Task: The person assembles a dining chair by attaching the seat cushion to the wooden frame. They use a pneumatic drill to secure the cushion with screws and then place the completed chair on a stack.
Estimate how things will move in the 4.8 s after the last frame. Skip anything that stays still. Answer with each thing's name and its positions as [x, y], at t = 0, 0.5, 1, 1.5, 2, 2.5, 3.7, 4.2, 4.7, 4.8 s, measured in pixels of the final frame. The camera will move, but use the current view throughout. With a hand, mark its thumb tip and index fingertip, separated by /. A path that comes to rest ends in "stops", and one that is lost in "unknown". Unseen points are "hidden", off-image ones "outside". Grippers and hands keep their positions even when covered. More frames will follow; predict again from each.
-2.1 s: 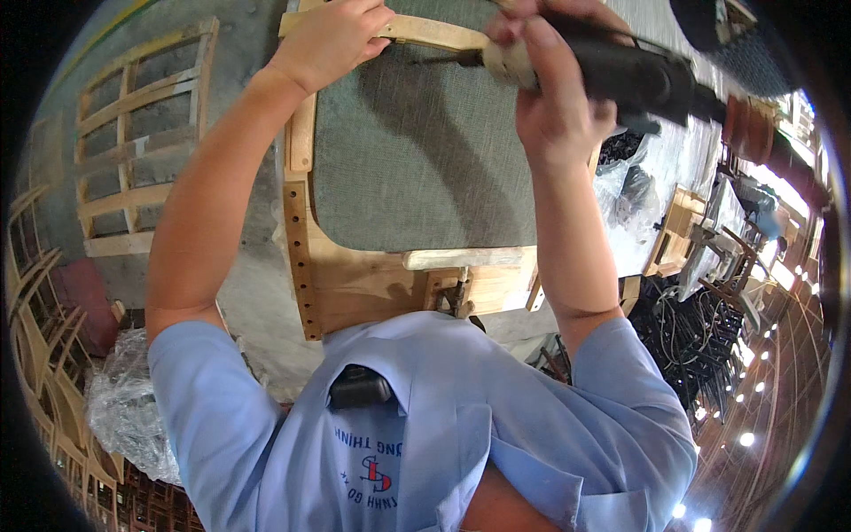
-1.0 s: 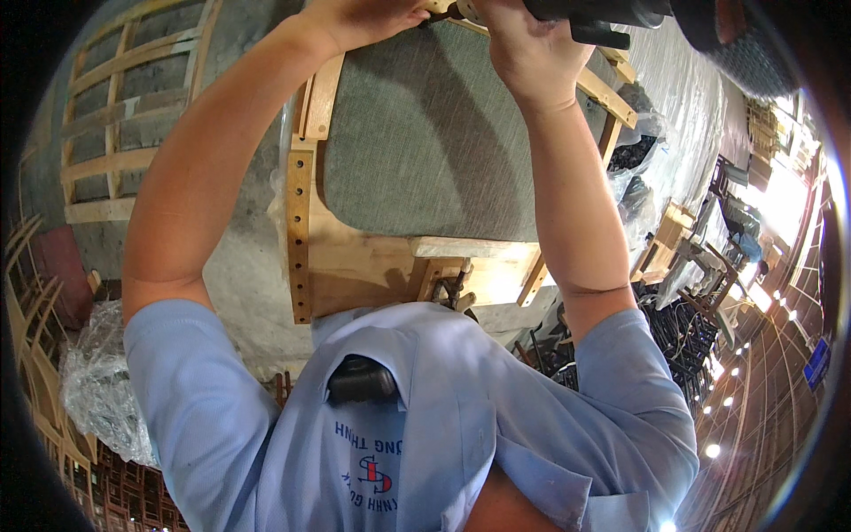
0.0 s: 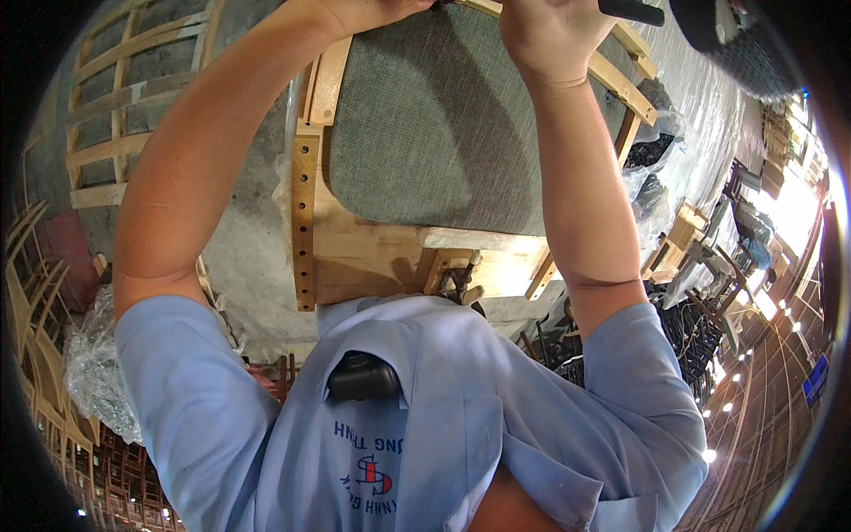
pneumatic drill: [622, 7] [607, 5] [596, 2] outside [769, 184] [601, 188] [618, 201] stops
grey-green seat cushion: [445, 117] [445, 117] [445, 117] [445, 117] [445, 117] [445, 117] [445, 117] [455, 100] [511, 131] [510, 145]
toggle clamp with white pad bar: [461, 270] [461, 270] [461, 270] [461, 270] [461, 270] [467, 260] [493, 313] [489, 336] stops
left hand: outside outside outside outside outside [446, 217]/[440, 215] [476, 294]/[474, 286] [312, 138]/[285, 128] [330, 156]/[280, 147] [326, 184]/[277, 172]
right hand: outside outside outside outside [737, 167]/[746, 132] [599, 178]/[587, 179] [523, 239]/[516, 236] [549, 165]/[532, 159] [581, 207]/[563, 199] [576, 226]/[558, 221]

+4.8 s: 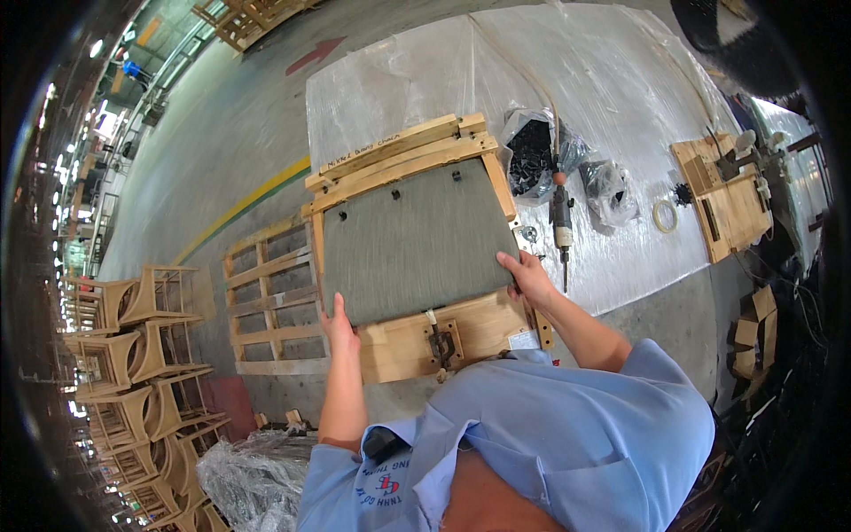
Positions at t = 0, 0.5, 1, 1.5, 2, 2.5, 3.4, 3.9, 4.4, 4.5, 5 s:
grey-green seat cushion: [416, 241] [428, 290] [429, 293] [432, 292] [418, 291] [555, 333] [779, 397] [769, 307] [736, 224] [735, 222] [739, 217]
left hand: [337, 296]/[329, 303] [343, 306]/[328, 301] [355, 261]/[347, 264] [352, 260]/[340, 261] [325, 301]/[323, 311] [329, 369]/[323, 321] unknown
right hand: [502, 257]/[502, 266] [489, 229]/[492, 223] [460, 236]/[460, 229] [412, 243]/[412, 237] [485, 281]/[492, 281] [681, 402]/[685, 348] [728, 440]/[734, 424] [769, 351]/[764, 342] [745, 262]/[732, 272] [743, 259]/[727, 273] [773, 239]/[774, 233]

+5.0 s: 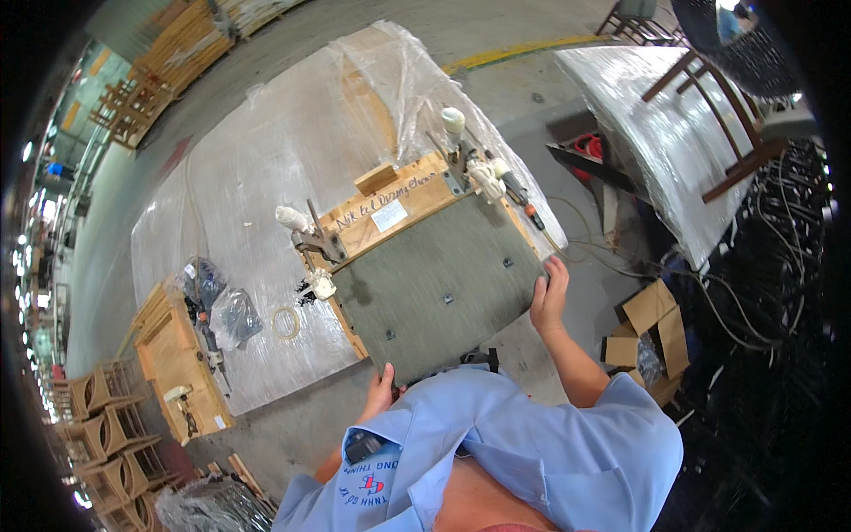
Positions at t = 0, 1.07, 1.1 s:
left hand: [388, 362]/[389, 365] [369, 336]/[377, 345] [369, 335]/[377, 344]
right hand: [540, 279]/[547, 266] [505, 268]/[516, 250] [506, 270]/[517, 252]

